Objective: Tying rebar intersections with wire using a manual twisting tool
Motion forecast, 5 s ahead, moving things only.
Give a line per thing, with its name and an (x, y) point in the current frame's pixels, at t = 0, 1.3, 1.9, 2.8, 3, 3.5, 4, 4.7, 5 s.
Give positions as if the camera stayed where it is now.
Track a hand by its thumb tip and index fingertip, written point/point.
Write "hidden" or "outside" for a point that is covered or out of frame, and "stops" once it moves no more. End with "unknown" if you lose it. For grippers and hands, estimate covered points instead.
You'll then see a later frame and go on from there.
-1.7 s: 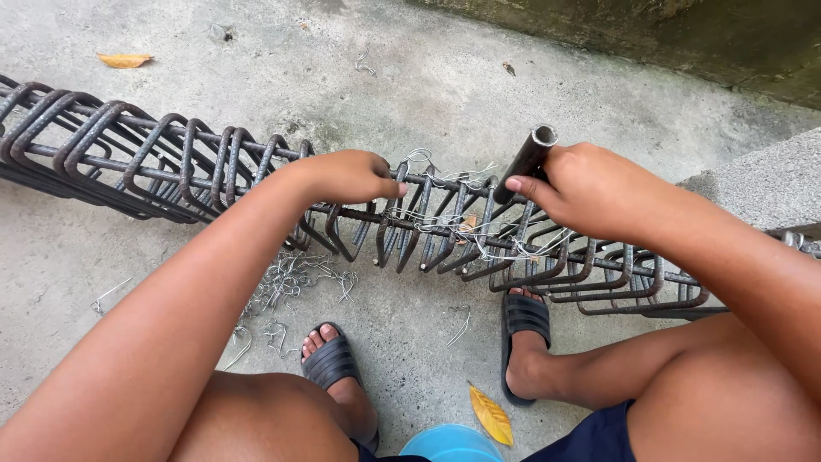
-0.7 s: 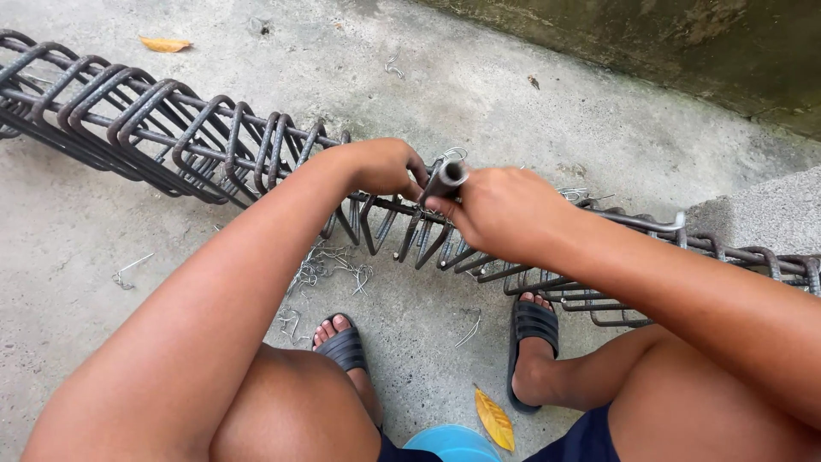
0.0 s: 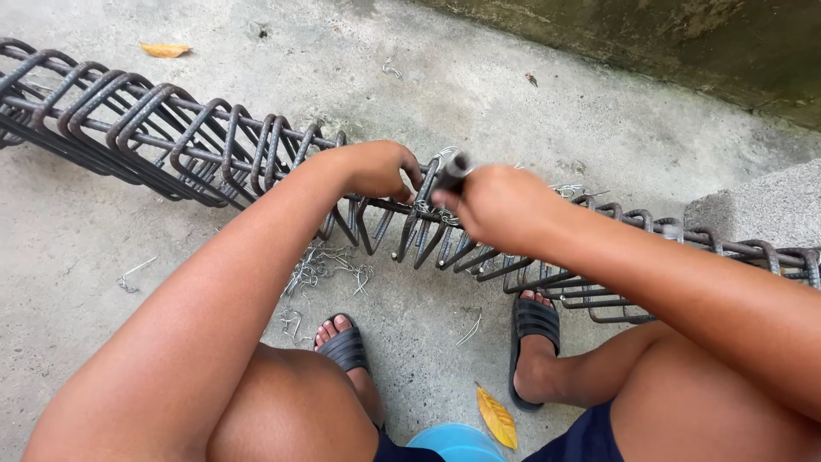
T-handled metal wire twisting tool: (453, 177) (697, 59) (650, 175) (506, 105) (482, 89) (465, 130) (448, 189) (413, 270) (456, 218)
left hand: (408, 199)/(417, 193) (426, 158)/(390, 180) (423, 177)/(395, 189) (432, 186)/(410, 205) (433, 186)/(413, 205) (429, 189)/(411, 208) (425, 188)/(404, 207) (432, 190)/(409, 208) (397, 146)/(371, 168)
right hand: (440, 199)/(478, 217) (667, 79)/(681, 119) (672, 194)/(682, 193) (528, 125)/(524, 116) (499, 104)/(493, 102) (487, 129)/(478, 139) (492, 195)/(489, 190) (448, 272)/(444, 267) (500, 225)/(499, 208)

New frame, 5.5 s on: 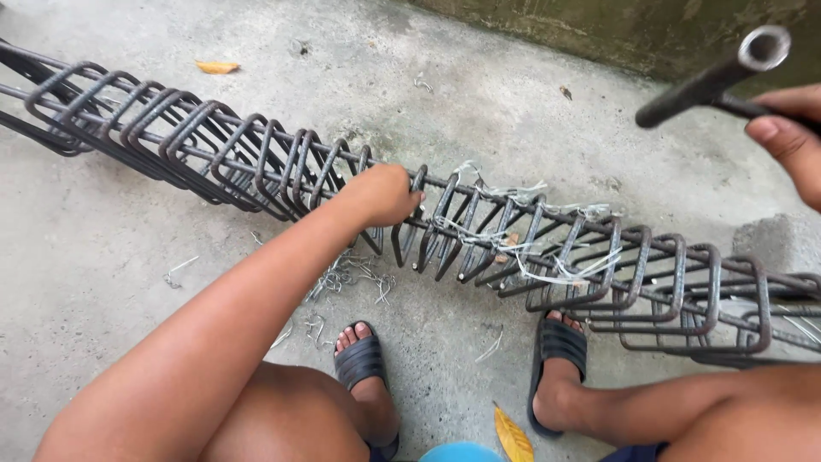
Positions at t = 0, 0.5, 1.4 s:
T-handled metal wire twisting tool: (729, 100) (698, 166) (680, 173)
left hand: (417, 196)/(389, 209) (414, 206)/(402, 195) (392, 203)/(371, 206)
right hand: (761, 121)/(761, 100) (710, 188)/(704, 169) (710, 200)/(699, 186)

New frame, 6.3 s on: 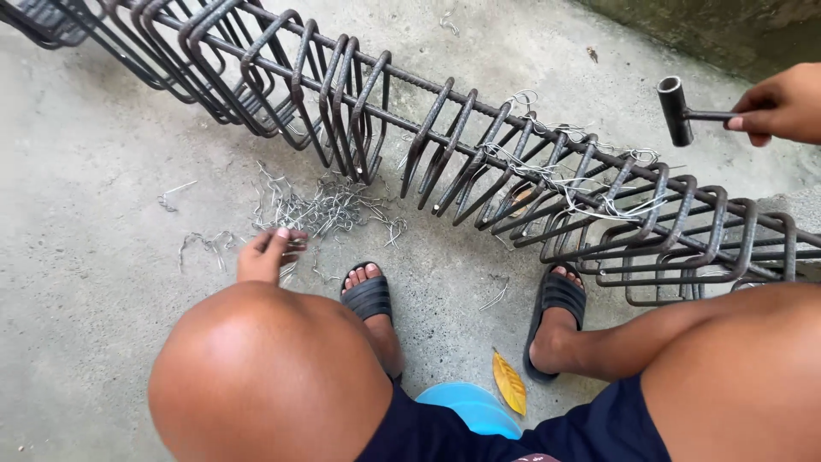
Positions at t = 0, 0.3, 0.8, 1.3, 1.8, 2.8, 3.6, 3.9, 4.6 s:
T-handled metal wire twisting tool: (699, 115) (671, 77) (587, 55) (563, 71) (564, 67) (635, 79) (596, 33) (599, 51) (591, 47)
bent piece of tie wire: (290, 240) (247, 164) (449, 114) (382, 158) (398, 174) (460, 141) (545, 95) (554, 102) (535, 93)
left hand: (280, 232)/(293, 235) (231, 171)/(252, 178) (429, 120)/(417, 126) (364, 163)/(360, 165) (381, 180)/(380, 177) (450, 148)/(442, 142) (532, 118)/(544, 103) (537, 129)/(544, 114) (501, 118)/(507, 106)
right hand: (734, 123)/(744, 123) (707, 93)/(721, 88) (628, 55)/(634, 65) (600, 74)/(604, 83) (610, 70)/(619, 74) (687, 95)/(673, 79) (580, 59)/(559, 90) (581, 116)/(567, 111) (560, 113)/(541, 104)

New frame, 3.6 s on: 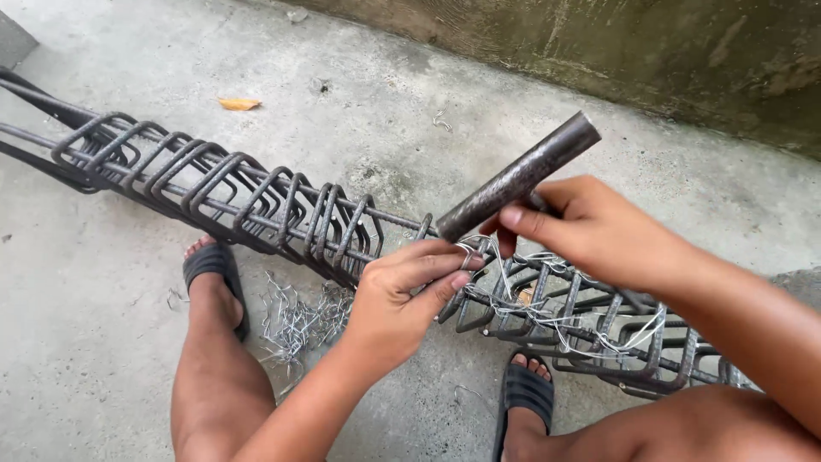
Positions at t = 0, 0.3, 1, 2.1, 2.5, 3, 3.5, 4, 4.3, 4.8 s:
T-handled metal wire twisting tool: (527, 190) (528, 213) (505, 226) (501, 311) (498, 373) (505, 259) (495, 262) (523, 208) (495, 238) (495, 232)
bent piece of tie wire: (480, 252) (488, 261) (470, 249) (449, 313) (452, 383) (425, 250) (431, 252) (425, 247) (430, 248) (433, 251)
left hand: (465, 280)/(476, 264) (472, 288)/(478, 273) (447, 263)/(458, 245) (439, 323)/(452, 359) (442, 376)/(423, 418) (386, 296)/(412, 298) (477, 271)/(470, 259) (457, 255)/(463, 251) (456, 259)/(464, 262) (462, 274)/(466, 279)
right hand: (513, 216)/(500, 239) (514, 278)/(506, 265) (479, 291)/(469, 270) (492, 350)/(479, 347) (552, 365)/(527, 358) (508, 298)/(494, 290) (487, 292)/(488, 285) (502, 252)/(490, 246) (485, 284)/(477, 270) (497, 279)/(483, 267)

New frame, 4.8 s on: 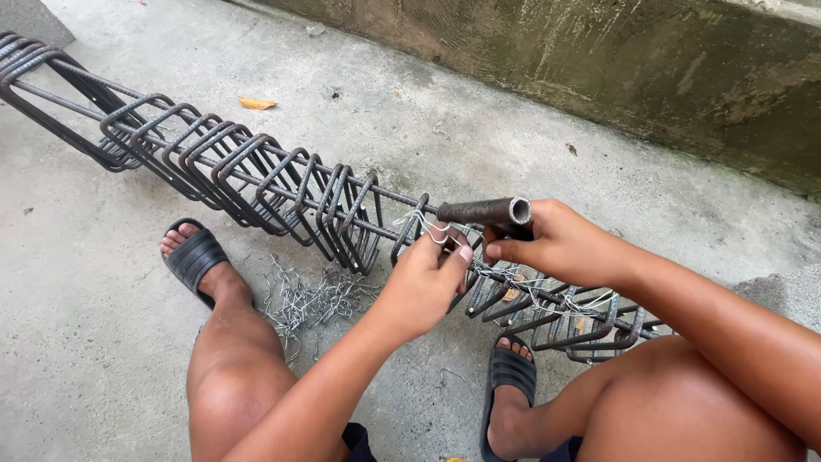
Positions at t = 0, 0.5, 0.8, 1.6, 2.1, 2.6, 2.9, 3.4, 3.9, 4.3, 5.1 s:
T-handled metal wire twisting tool: (493, 217) (533, 194) (509, 184) (480, 203) (465, 253) (483, 284) (458, 267) (480, 252) (476, 227) (497, 236) (493, 223)
bent piece of tie wire: (439, 231) (476, 220) (466, 211) (424, 189) (422, 218) (397, 276) (397, 220) (397, 249) (459, 246) (477, 257) (457, 253)
left hand: (463, 251)/(467, 256) (426, 280)/(423, 266) (444, 231)/(437, 231) (387, 187)/(417, 168) (392, 192)/(440, 224) (404, 238)/(402, 302) (411, 221)/(433, 239) (399, 223)/(412, 244) (447, 231)/(464, 256) (466, 245)/(478, 265) (448, 238)/(459, 259)
right hand: (493, 258)/(481, 247) (532, 230)/(527, 228) (504, 220)/(500, 219) (461, 228)/(458, 227) (487, 258)/(471, 251) (513, 269)/(497, 273) (493, 261)/(478, 263) (490, 264)/(473, 255) (466, 242)/(480, 269) (479, 262)/(506, 295) (478, 251)/(485, 283)

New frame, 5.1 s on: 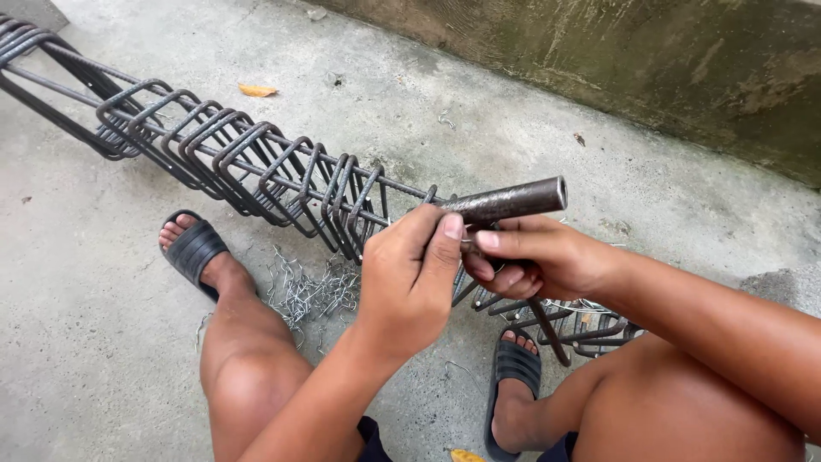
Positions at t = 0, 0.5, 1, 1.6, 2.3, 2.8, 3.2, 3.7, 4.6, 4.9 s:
T-handled metal wire twisting tool: (503, 209) (492, 191) (461, 215) (489, 214) (476, 192) (492, 163) (471, 211) (509, 208) (524, 187) (629, 171)
bent piece of tie wire: (466, 240) (429, 219) (412, 200) (431, 211) (400, 175) (432, 167) (415, 176) (422, 175) (422, 175) (402, 162)
left hand: (458, 224)/(469, 246) (389, 186)/(407, 220) (383, 181)/(411, 206) (412, 203)/(433, 235) (379, 165)/(404, 191) (410, 166)/(436, 169) (383, 159)/(413, 178) (379, 144)/(404, 171) (379, 155)/(408, 157) (330, 152)/(368, 122)
right hand: (487, 238)/(494, 271) (476, 208)/(478, 229) (474, 224)/(454, 201) (488, 218)/(495, 229) (486, 198)/(496, 204) (475, 173)/(501, 192) (476, 223)/(485, 228) (474, 215)/(468, 235) (473, 185)/(481, 229) (553, 153)/(535, 145)

